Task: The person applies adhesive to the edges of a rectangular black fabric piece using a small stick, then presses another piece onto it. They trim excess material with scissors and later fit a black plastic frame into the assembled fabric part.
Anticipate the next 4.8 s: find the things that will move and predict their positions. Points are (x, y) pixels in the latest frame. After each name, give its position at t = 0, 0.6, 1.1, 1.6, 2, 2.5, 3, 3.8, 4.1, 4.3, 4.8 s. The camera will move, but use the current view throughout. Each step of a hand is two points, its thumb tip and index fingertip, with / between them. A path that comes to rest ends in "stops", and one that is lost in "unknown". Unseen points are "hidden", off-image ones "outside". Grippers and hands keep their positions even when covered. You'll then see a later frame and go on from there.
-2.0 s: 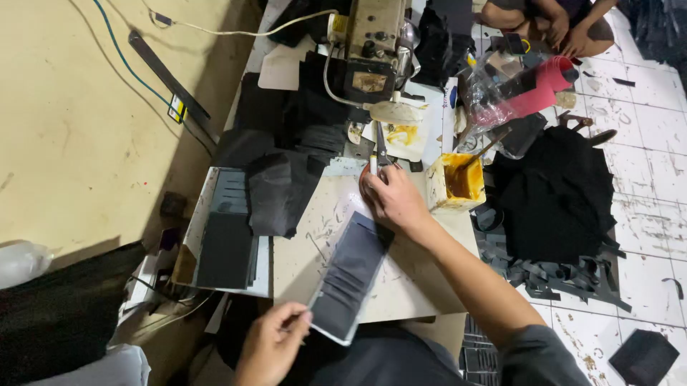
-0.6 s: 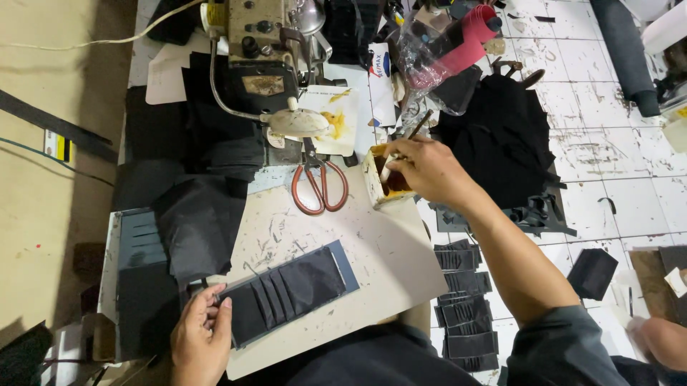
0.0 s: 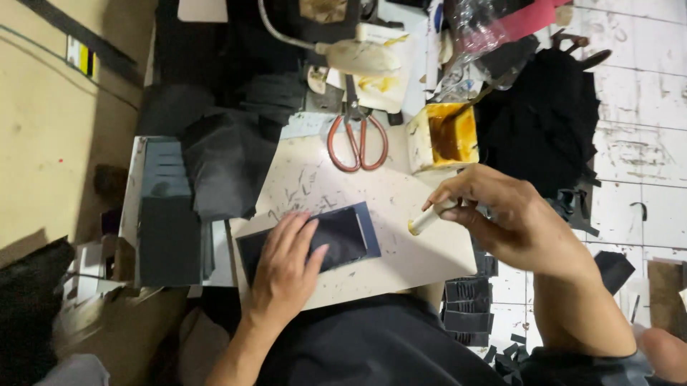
black card-slot panel with blue-grey backing: (309, 243) (305, 251) (305, 248) (307, 250) (305, 249) (305, 245) (306, 247) (306, 247) (336, 263) (337, 249) (336, 252)
small white glue applicator stick: (432, 217) (361, 206) (363, 237) (359, 209) (366, 248) (365, 240) (361, 242) (444, 205) (470, 147) (452, 134) (451, 191)
left hand: (325, 248)/(314, 220) (337, 246)/(328, 220) (336, 243)/(327, 216) (336, 244)/(328, 217) (335, 243)/(328, 216) (336, 242)/(326, 214) (337, 247)/(322, 211) (334, 245)/(320, 217) (327, 253)/(313, 209) (325, 241)/(304, 200) (294, 219)/(284, 184)
right hand: (447, 218)/(436, 205) (362, 206)/(359, 195) (369, 235)/(354, 227) (365, 211)/(353, 197) (374, 244)/(363, 237) (372, 238)/(362, 231) (364, 241)/(356, 235) (454, 204)/(454, 197) (482, 153)/(474, 135) (458, 136)/(454, 123) (464, 190)/(448, 175)

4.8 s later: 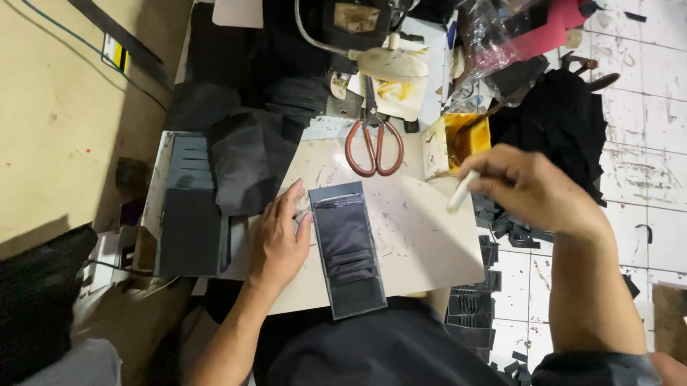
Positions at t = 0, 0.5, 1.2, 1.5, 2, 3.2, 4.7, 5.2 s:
small white glue applicator stick: (463, 191) (368, 194) (370, 231) (387, 229) (319, 211) (340, 242) (362, 131) (362, 131)
black fabric lining piece: hidden hidden hidden hidden hidden hidden (246, 152) (377, 246)
left hand: (307, 217)/(299, 182) (313, 220)/(301, 179) (329, 231)/(301, 177) (330, 229)/(299, 177) (303, 201)/(272, 164) (305, 201)/(274, 163) (260, 174)/(251, 161) (385, 308)/(354, 262)
right hand: (475, 190)/(460, 175) (371, 193)/(366, 181) (374, 227)/(361, 219) (393, 226)/(381, 221) (326, 206)/(317, 203) (351, 244)/(338, 237) (366, 158)/(365, 156) (368, 236)/(370, 249)

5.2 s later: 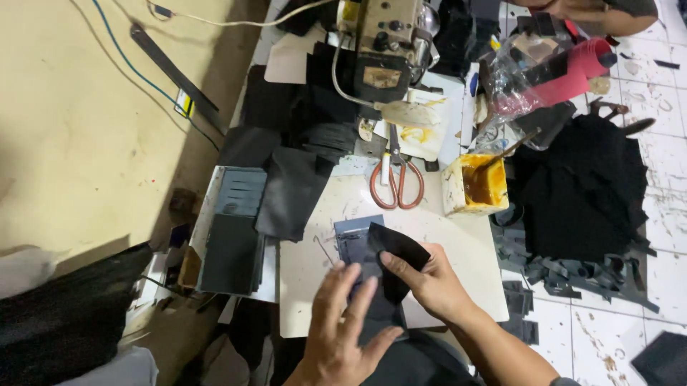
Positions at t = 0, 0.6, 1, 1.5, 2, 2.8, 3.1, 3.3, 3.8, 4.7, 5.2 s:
black fabric lining piece: (393, 268) (380, 294) (373, 285) (371, 278) (372, 275) (372, 275) (372, 280) (375, 280) (371, 281) (374, 281) (368, 279)
left hand: (399, 327)/(371, 280) (356, 275)/(356, 278) (349, 256)/(347, 263) (352, 249)/(343, 259) (350, 251)/(341, 259) (324, 248)/(308, 236) (362, 266)/(351, 239) (362, 269)/(352, 240) (329, 265)/(328, 239) (356, 252)/(357, 223) (404, 375)/(417, 348)
right hand: (386, 259)/(387, 272) (397, 266)/(402, 243) (382, 250)/(395, 223) (381, 242)/(394, 213) (386, 246)/(407, 211) (393, 233)/(417, 197) (353, 231)/(377, 184) (378, 224)/(407, 180) (389, 215)/(414, 177) (375, 219)/(379, 171) (362, 205)/(349, 164)

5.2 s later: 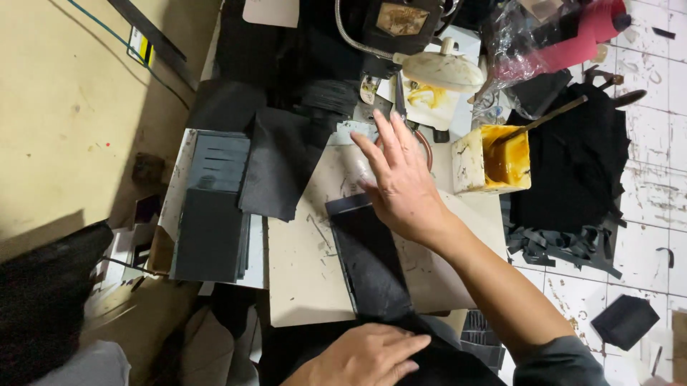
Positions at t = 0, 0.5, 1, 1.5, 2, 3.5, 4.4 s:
black card-slot panel with blue-grey backing: (368, 257) (368, 257) (371, 265) (355, 256) (329, 270) (324, 259) (333, 253)
red-handled scissors: (411, 131) (411, 131) (411, 131) (411, 131) (411, 131) (400, 138) (424, 167)
black fabric lining piece: (370, 264) (373, 268) (373, 268) (351, 260) (325, 271) (322, 262) (332, 256)
left hand: (411, 367)/(426, 339) (371, 340)/(357, 339) (360, 310)/(345, 279) (334, 260)/(348, 232) (339, 248)/(336, 231) (368, 225)/(353, 219) (360, 217)/(358, 214)
right hand: (367, 183)/(355, 134) (402, 145)/(368, 102) (395, 248)/(393, 214) (428, 359)/(440, 371) (417, 183)/(420, 170) (396, 163)/(409, 130) (411, 169)/(402, 155)

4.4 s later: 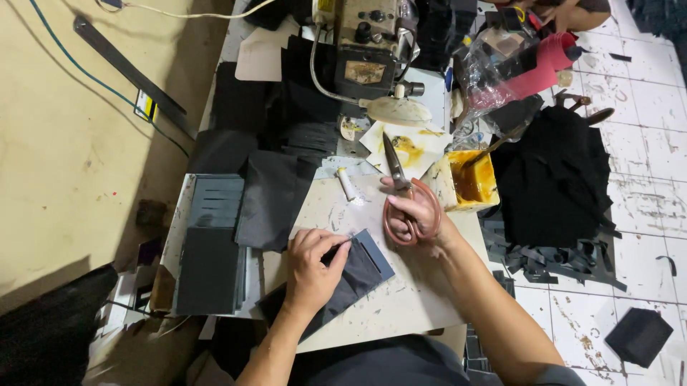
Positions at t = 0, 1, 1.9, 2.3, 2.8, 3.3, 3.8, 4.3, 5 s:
small white glue applicator stick: (347, 184) (347, 184) (347, 184) (375, 186) (489, 195) (479, 176) (470, 173) (487, 179) (376, 238)
red-handled scissors: (405, 193) (393, 310) (387, 177) (393, 189) stops
left hand: (349, 245)/(347, 242) (344, 245)/(342, 243) (262, 266)/(255, 241) (220, 280)/(227, 271) (321, 203)/(313, 180) (280, 271)/(277, 236) (336, 280)/(310, 248) (324, 277)/(314, 261) (349, 272)/(330, 249)
right hand: (393, 196)/(384, 184) (410, 288)/(376, 305) (365, 190)/(380, 186) (386, 199)/(383, 184) (505, 208)/(516, 194) (487, 176)/(486, 164) (478, 175)/(473, 165) (498, 171)/(492, 163) (379, 233)/(372, 227)

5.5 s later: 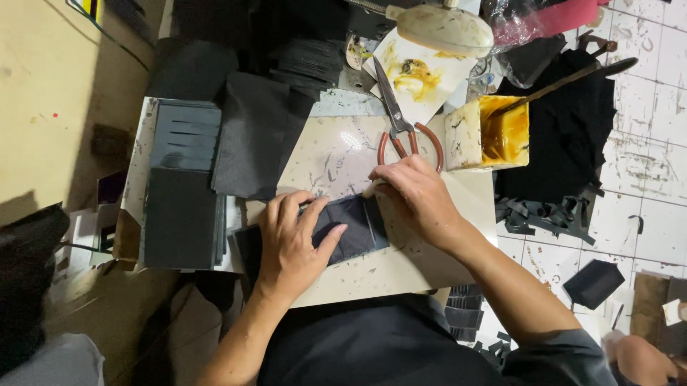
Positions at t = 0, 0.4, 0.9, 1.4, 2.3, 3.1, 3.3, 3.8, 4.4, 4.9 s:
black card-slot panel with blue-grey backing: (311, 236) (315, 235) (313, 237) (316, 239) (354, 254) (369, 246) (368, 252) (367, 248) (355, 246) (354, 244)
small white glue applicator stick: (374, 189) (382, 213) (389, 236) (377, 203) (507, 186) (544, 125) (528, 132) (520, 134) (388, 182) (383, 191)
black fabric lining piece: (311, 237) (315, 236) (314, 238) (316, 240) (353, 259) (371, 251) (369, 256) (368, 252) (356, 248) (356, 246)
left hand: (347, 225)/(330, 200) (347, 225)/(332, 201) (348, 226)/(332, 202) (347, 227)/(332, 203) (337, 240)/(329, 206) (340, 232)/(342, 204) (339, 237)/(330, 205) (334, 232)/(313, 187) (342, 246)/(332, 209) (342, 245)/(330, 208)
right hand: (377, 184)/(369, 171) (391, 211)/(378, 201) (400, 231)/(386, 222) (389, 199)/(372, 189) (523, 186)/(524, 178) (555, 132)/(557, 112) (536, 137)/(536, 118) (531, 135)/(526, 117) (401, 185)/(393, 169) (396, 196)/(383, 178)

